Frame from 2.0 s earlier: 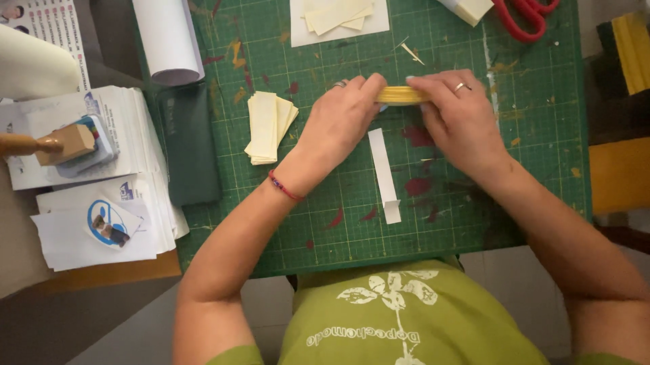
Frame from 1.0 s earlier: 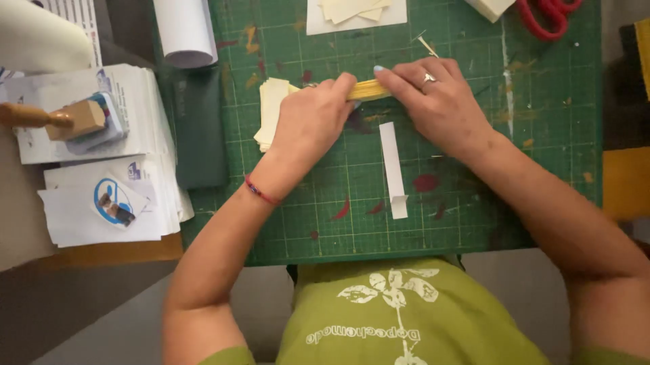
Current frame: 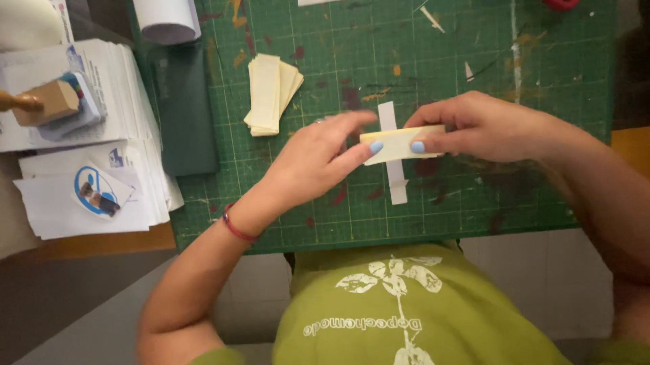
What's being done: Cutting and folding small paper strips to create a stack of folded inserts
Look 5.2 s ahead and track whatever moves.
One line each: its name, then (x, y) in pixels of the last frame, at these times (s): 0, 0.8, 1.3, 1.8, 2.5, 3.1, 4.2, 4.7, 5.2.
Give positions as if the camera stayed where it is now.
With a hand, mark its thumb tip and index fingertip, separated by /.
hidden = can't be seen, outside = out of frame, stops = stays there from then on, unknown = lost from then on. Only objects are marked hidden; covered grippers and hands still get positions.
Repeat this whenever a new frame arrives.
white paper band: (394, 167) (394, 167) (394, 167) (394, 167) (394, 167) (392, 160) (389, 124) (393, 130) (393, 129)
left hand: (375, 144)/(374, 121) (364, 153)/(370, 148) (394, 187)/(385, 112) (375, 161)/(386, 155) (376, 169)/(387, 157) (376, 169)/(386, 157) (382, 162)/(388, 158) stops
right hand: (420, 147)/(406, 147) (418, 152)/(409, 142) (419, 152)/(404, 140) (410, 151)/(405, 139) (413, 152)/(424, 127) (402, 196)/(407, 183) (424, 147)/(414, 130) (396, 123)/(405, 110) (394, 128)/(392, 121)

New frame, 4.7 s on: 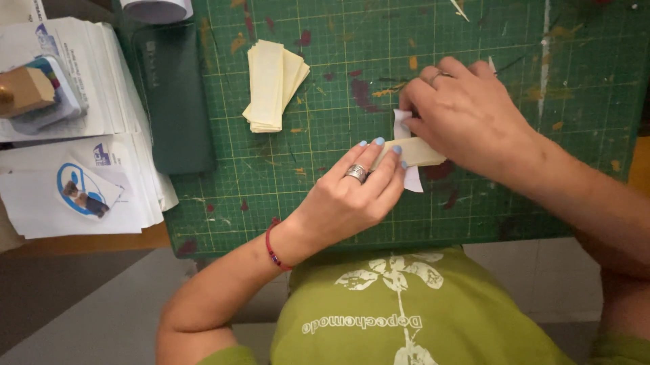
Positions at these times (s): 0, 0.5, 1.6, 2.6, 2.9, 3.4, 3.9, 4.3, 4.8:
white paper band: (403, 129) (405, 130) (407, 153) stops
left hand: (397, 172)/(400, 164) (400, 172)/(400, 164) (399, 160)/(399, 165) (381, 166)/(399, 164) (390, 168)/(398, 163) (384, 166)/(393, 166) stops
right hand: (407, 122)/(418, 108) (406, 129)/(405, 121) (412, 168)/(419, 161) (412, 159)/(422, 162) (415, 153)/(420, 156) (415, 153)/(422, 152) (415, 153)/(421, 150) (420, 150)/(424, 135) (413, 147)/(408, 144)

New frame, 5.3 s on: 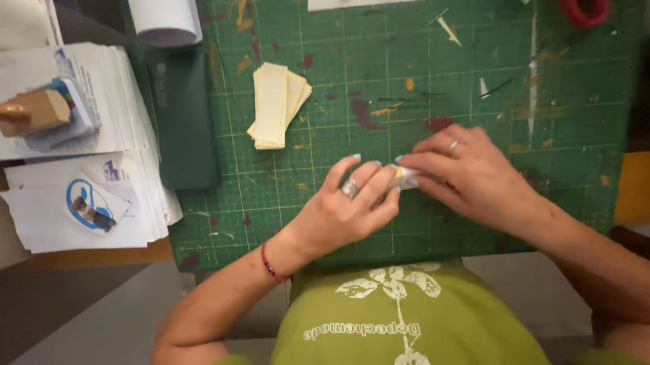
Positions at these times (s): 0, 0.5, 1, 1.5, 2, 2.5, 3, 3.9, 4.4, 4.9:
stack of pale yellow paper strips: (406, 176) (445, 121) outside (479, 4) stops
white paper band: (408, 177) (453, 125) (475, 7) (480, 3) stops
stack of pale yellow paper strips: (275, 105) (275, 105) (275, 105) (268, 126) (296, 138) (312, 160) (355, 142) (351, 128) (340, 130) (321, 116)
pale yellow paper strip: hidden hidden hidden hidden hidden hidden hidden hidden (351, 132) (364, 105)
left hand: (392, 191)/(391, 195) (384, 195)/(400, 185) (323, 204)/(326, 194) (302, 224)/(304, 214) (308, 227)/(308, 216) (323, 175)/(292, 124) (337, 149)/(337, 138) (362, 130)/(374, 118) (364, 132)/(368, 105) (334, 113)/(332, 94)
right hand: (414, 180)/(400, 163) (466, 125)/(454, 104) outside (288, 115)/(243, 111) (315, 123)/(300, 114) (351, 146)/(342, 139) (378, 143)/(369, 128) (360, 129)/(351, 72) (369, 88)/(368, 74) (390, 77)/(379, 80)

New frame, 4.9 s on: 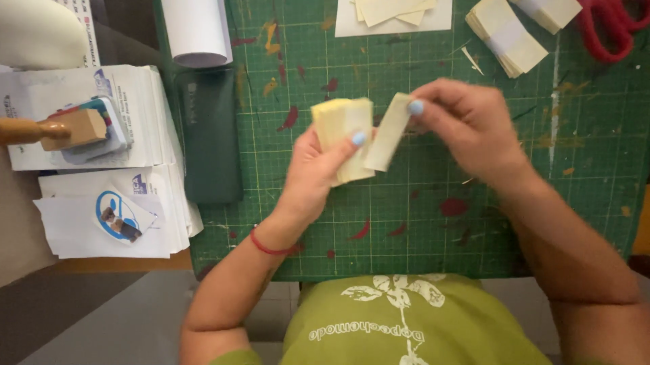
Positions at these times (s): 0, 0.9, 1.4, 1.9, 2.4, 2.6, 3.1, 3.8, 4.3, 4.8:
pale yellow paper strip: (388, 132) (394, 152) hidden hidden hidden hidden hidden hidden hidden hidden
pale yellow paper strip: hidden (375, 149) (395, 133) (396, 149) hidden hidden hidden hidden hidden hidden
pale yellow paper strip: hidden hidden (353, 130) (375, 143) (386, 142) (386, 142) hidden hidden hidden hidden
pale yellow paper strip: hidden hidden hidden hidden (354, 139) (366, 148) (406, 125) (396, 150) hidden hidden
pale yellow paper strip: hidden hidden hidden hidden hidden hidden (360, 144) (374, 145) (396, 136) (396, 153)
pale yellow paper strip: hidden hidden hidden hidden hidden hidden hidden hidden (358, 144) (374, 152)
left hand: (358, 138)/(355, 119) (366, 151)/(365, 125) (346, 135)/(349, 109) (364, 151)/(362, 123) (351, 138)/(354, 115) (365, 150)/(367, 125) (358, 142)/(357, 117) (364, 148)/(361, 124) (350, 141)/(356, 112) (365, 150)/(363, 119)
right hand: (415, 107)/(404, 109) (381, 129)/(390, 121) (405, 109)/(409, 110) (393, 117)/(392, 117) (402, 107)/(415, 80) (385, 123)/(388, 109) (412, 99)/(412, 111) (388, 121)/(392, 119) (406, 110)/(417, 107) (388, 126)/(392, 122)

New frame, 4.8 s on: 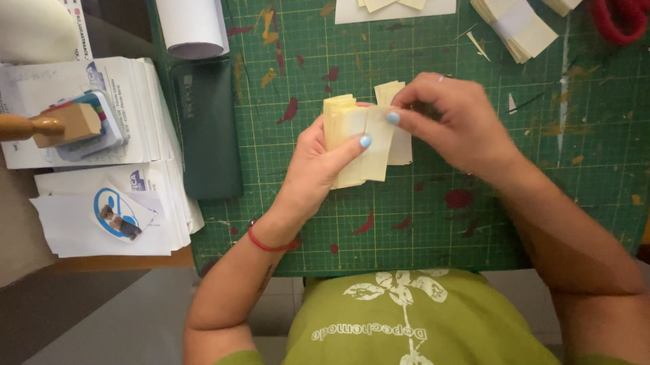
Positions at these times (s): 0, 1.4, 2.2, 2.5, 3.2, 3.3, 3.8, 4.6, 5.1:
pale yellow paper strip: hidden hidden (352, 140) (364, 145) (399, 126) (399, 126) hidden hidden hidden
pale yellow paper strip: hidden hidden hidden hidden (361, 142) (366, 145) (405, 126) (400, 140) hidden
pale yellow paper strip: hidden hidden hidden hidden hidden hidden (355, 145) (422, 82) (396, 131)
left hand: (368, 141)/(366, 109) (343, 132)/(353, 96) (346, 128)/(353, 93) (360, 136)/(362, 100) (353, 132)/(357, 96) (361, 135)/(363, 100) (350, 133)/(355, 94) (344, 137)/(350, 91) (354, 133)/(346, 87)
right hand: (392, 116)/(396, 112) (409, 98)/(412, 95) (416, 98)/(420, 101) (401, 93)/(415, 73) (409, 90)/(423, 73) (401, 89)/(415, 83) (407, 100)/(416, 105) (462, 50)/(461, 56) (404, 100)/(414, 98)

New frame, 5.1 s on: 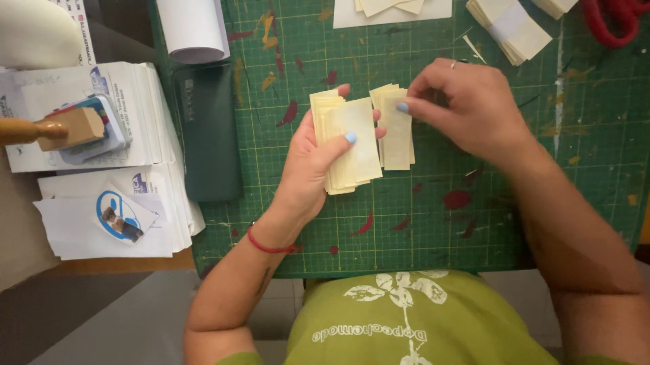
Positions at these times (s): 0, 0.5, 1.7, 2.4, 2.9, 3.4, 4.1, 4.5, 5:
pale yellow paper strip: (396, 133) (401, 154) hidden hidden hidden hidden hidden hidden hidden
pale yellow paper strip: (363, 139) (392, 120) (398, 157) hidden hidden hidden hidden hidden hidden
pale yellow paper strip: hidden (356, 143) (410, 99) (402, 148) hidden hidden hidden hidden hidden
pale yellow paper strip: hidden hidden (351, 141) (381, 138) (396, 129) (398, 139) hidden hidden hidden
pale yellow paper strip: hidden hidden hidden hidden (358, 135) (415, 93) (396, 131) (400, 144) hidden
pale yellow paper strip: hidden hidden hidden hidden hidden (349, 143) (354, 131) (372, 138) (424, 76)
left hand: (354, 135)/(347, 90) (358, 133)/(352, 95) (345, 132)/(342, 91) (360, 133)/(357, 98) (355, 134)/(349, 91) (342, 128)/(345, 91) (352, 136)/(344, 87) (368, 144)/(363, 101) (356, 128)/(355, 94)
right hand: (404, 102)/(413, 100) (415, 88)/(415, 94) (436, 62)/(434, 71) (399, 100)/(399, 106) (403, 97)/(412, 84) (461, 65)/(462, 81) (406, 101)/(408, 98) (395, 107)/(394, 99) (466, 55)/(473, 62)

